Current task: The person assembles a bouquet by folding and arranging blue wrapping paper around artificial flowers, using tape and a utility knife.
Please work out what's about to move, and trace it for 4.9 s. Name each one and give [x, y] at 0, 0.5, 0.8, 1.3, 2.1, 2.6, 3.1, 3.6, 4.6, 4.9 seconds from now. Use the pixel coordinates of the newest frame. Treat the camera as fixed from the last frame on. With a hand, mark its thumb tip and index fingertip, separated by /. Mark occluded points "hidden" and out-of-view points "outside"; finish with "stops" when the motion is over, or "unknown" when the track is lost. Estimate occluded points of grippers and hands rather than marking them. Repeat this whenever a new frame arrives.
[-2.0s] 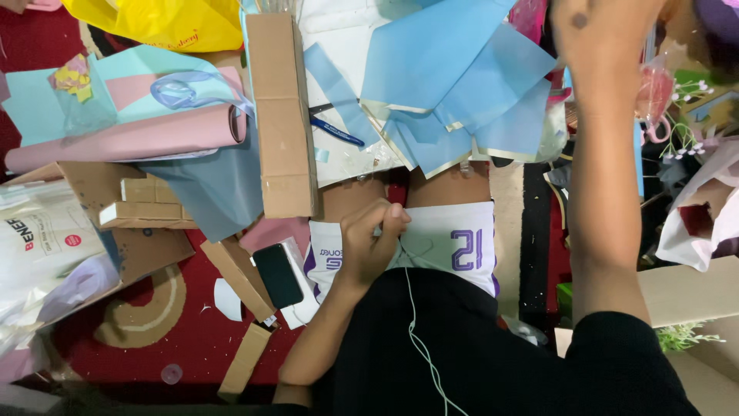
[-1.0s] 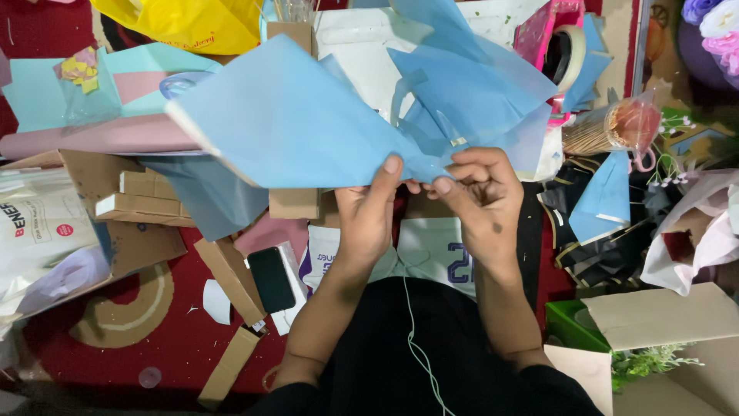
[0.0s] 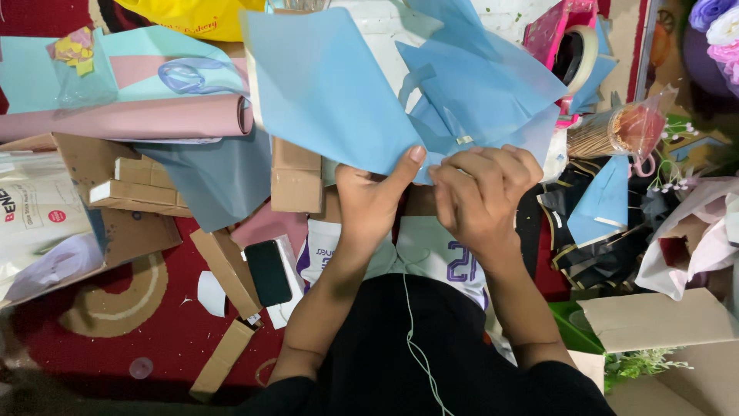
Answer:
folded blue wrapping paper: [329, 92] [358, 83] [326, 101] [309, 100] [334, 73] [277, 66] [252, 86] [255, 91] [265, 86] [253, 79]
left hand: [411, 156]/[406, 150] [433, 158]/[429, 158] [433, 158]/[428, 158] [418, 153]/[402, 128] [414, 144]/[408, 138] [380, 123]/[376, 128] [360, 127]/[357, 134] [364, 130]/[363, 135] [371, 137]/[369, 136] [375, 135]/[375, 142]
right hand: [428, 174]/[437, 172] [442, 191]/[443, 187] [448, 177]/[450, 169] [433, 157]/[425, 159] [428, 159]/[431, 159] [406, 187]/[417, 187] [394, 183]/[391, 183] [376, 166]/[375, 170] [374, 170]/[380, 172] [381, 168]/[390, 177]

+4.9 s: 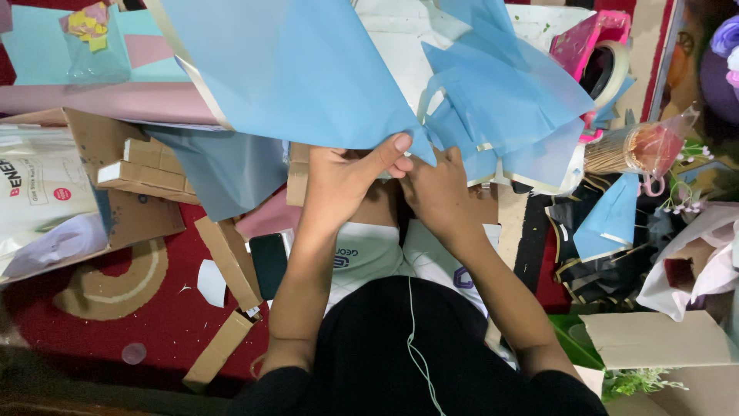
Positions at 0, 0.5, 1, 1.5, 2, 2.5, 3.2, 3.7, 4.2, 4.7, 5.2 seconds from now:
folded blue wrapping paper: [289, 72] [349, 242] [414, 199] [422, 213] [422, 217] [441, 187] [464, 180] [499, 162] [518, 125] [557, 44] [668, 127]
left hand: [406, 138]/[405, 145] [413, 188]/[423, 156] [380, 138]/[405, 123] [440, 165]/[442, 163] [437, 166]/[439, 163] [388, 110]/[392, 109] [412, 137]/[408, 128] [393, 165]/[400, 154] [382, 158]/[392, 137] [458, 197]/[449, 184] [450, 214]/[453, 191]
right hand: [398, 170]/[407, 179] [480, 132]/[454, 148] [482, 137]/[467, 147] [458, 160]/[451, 155] [473, 152]/[446, 160] [467, 186]/[472, 191] [500, 180]/[506, 187] [543, 175]/[543, 167] [632, 127]/[611, 97] [488, 160]/[489, 173] [661, 163]/[653, 144]

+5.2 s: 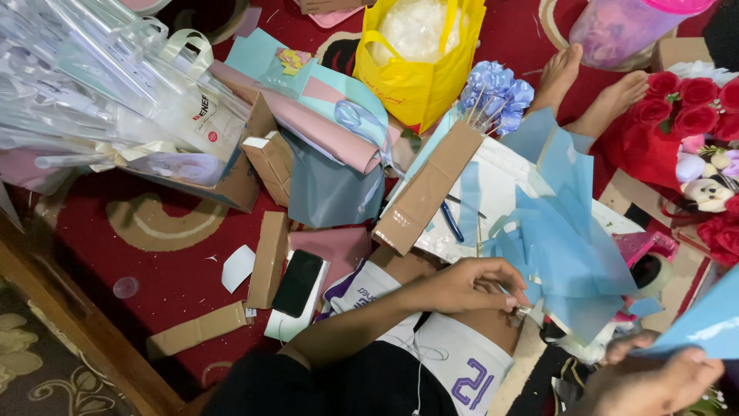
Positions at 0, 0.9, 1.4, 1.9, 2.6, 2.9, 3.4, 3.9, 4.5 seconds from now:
folded blue wrapping paper: [704, 324] [687, 288] [662, 302] stops
folded blue wrapping paper: hidden hidden hidden hidden hidden hidden [609, 314] [609, 314] [594, 297]
loose blue wrapping paper sheets: [566, 237] [566, 237] [566, 237] [566, 237] [566, 237] [566, 237] [597, 249] [586, 249] [577, 250]
left hand: [514, 305]/[522, 291] [491, 303]/[501, 290] [489, 306]/[500, 293] [488, 305]/[502, 298] [475, 280]/[489, 295] [485, 268]/[492, 281] [514, 267]/[510, 262] [514, 262]/[511, 250] [495, 269]/[496, 241]
right hand: [694, 348]/[688, 337] [673, 330]/[701, 322] [625, 337]/[651, 305] [665, 343]/[665, 321] [569, 284]/[568, 271] [535, 275]/[539, 276] [556, 281]/[554, 281] [557, 284]/[553, 284] [584, 307]/[582, 304]

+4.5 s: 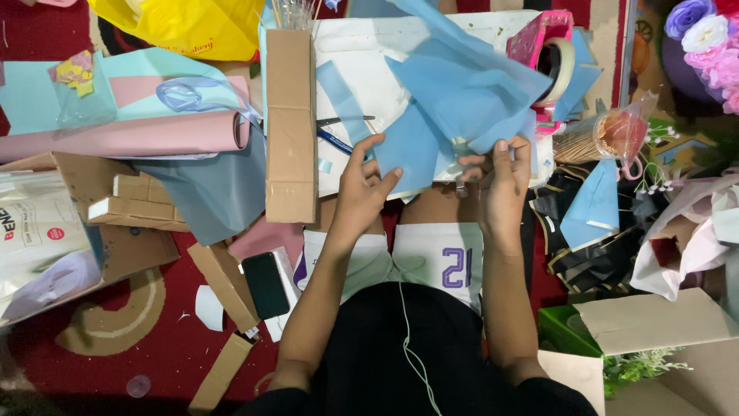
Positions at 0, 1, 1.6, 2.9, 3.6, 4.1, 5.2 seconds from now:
folded blue wrapping paper: [410, 148] [346, 193] [320, 137] [380, 247] [300, 28] [401, 53] [376, 60]
folded blue wrapping paper: [508, 129] [489, 184] [475, 189] [478, 80] [646, 66] [631, 71] [343, 134]
left hand: [399, 171]/[385, 138] [311, 203]/[315, 176] [253, 162]/[249, 89] [388, 180]/[392, 186] [259, 20]/outside [396, 157]/[407, 122] [397, 165]/[388, 149]
right hand: [505, 144]/[503, 141] [394, 196]/[409, 150] [385, 183]/[379, 166] [402, 176]/[404, 169] [510, 156]/[502, 140] [491, 151]/[483, 145] [427, 156]/[427, 145]

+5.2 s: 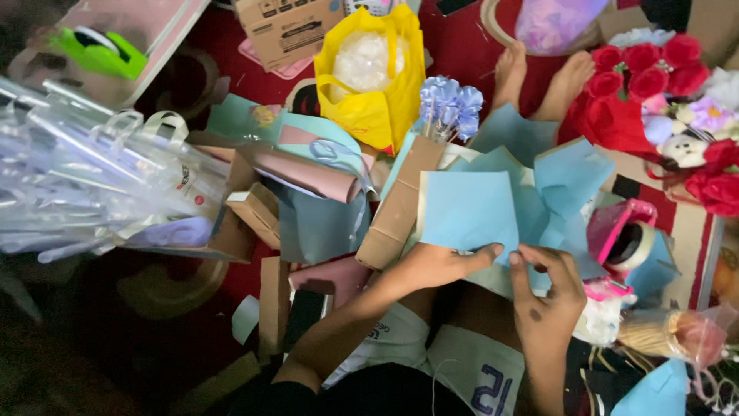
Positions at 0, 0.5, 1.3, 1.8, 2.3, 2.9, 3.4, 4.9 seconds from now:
folded blue wrapping paper: [468, 211] [468, 209] [483, 197] [438, 152] [458, 165] [467, 157] [415, 140] [423, 153]
left hand: [495, 249]/[491, 236] [503, 248]/[494, 215] [507, 246]/[498, 228] [478, 216]/[477, 208] [498, 240]/[491, 209] [500, 221]/[465, 239] [468, 190]/[454, 218] [476, 211]/[461, 235]
right hand: [518, 254]/[521, 246] [519, 257]/[519, 248] [513, 258]/[517, 259] [498, 254]/[499, 255] [514, 242]/[522, 240] [507, 252]/[490, 254] [457, 294]/[463, 274] [472, 280]/[481, 276]

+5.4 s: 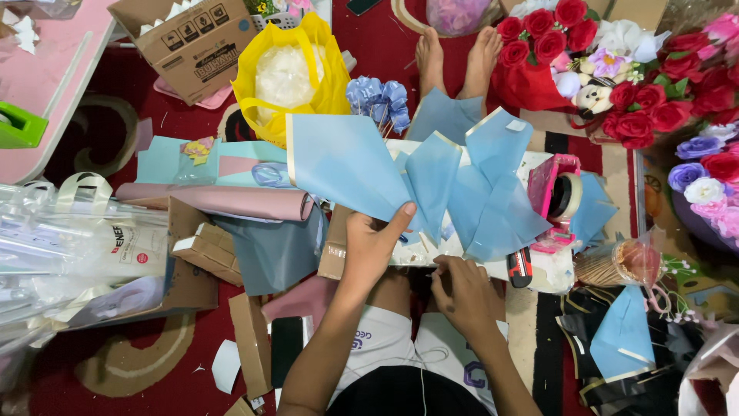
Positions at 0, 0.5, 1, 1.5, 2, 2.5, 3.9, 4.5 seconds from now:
right hand: [434, 275]/[435, 263] [438, 269]/[438, 258] [439, 274]/[444, 271] [447, 266]/[448, 267] [441, 269]/[444, 266] [441, 270]/[441, 265] [448, 261]/[453, 267] [445, 275]/[443, 264]

